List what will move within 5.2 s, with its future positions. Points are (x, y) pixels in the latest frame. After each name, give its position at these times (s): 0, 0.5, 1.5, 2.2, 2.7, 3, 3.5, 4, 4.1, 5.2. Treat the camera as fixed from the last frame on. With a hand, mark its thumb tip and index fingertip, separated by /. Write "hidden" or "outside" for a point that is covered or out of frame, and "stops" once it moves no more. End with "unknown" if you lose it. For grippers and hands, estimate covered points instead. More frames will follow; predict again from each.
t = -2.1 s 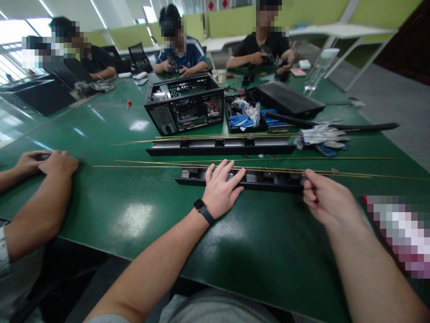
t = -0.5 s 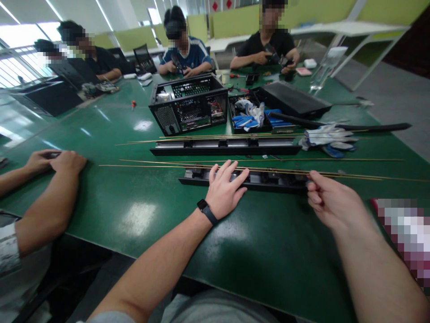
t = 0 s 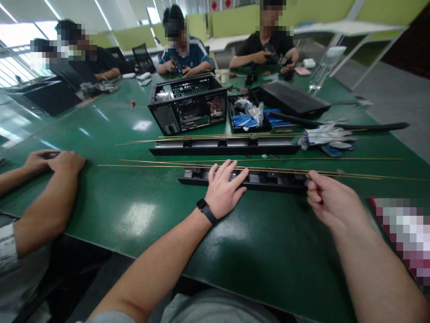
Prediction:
right hand: (302, 170)/(312, 177) (306, 174)/(312, 176) (313, 167)/(319, 174) (298, 167)/(313, 177) stops

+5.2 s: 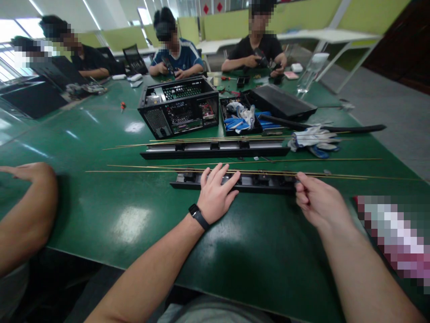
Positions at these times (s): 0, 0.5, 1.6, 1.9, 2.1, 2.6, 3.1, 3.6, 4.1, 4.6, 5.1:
right hand: (289, 169)/(300, 179) (290, 169)/(302, 177) (289, 168)/(302, 180) (289, 170)/(301, 179) (288, 169)/(303, 179) (291, 168)/(302, 177) (297, 166)/(306, 178) (288, 168)/(302, 179) stops

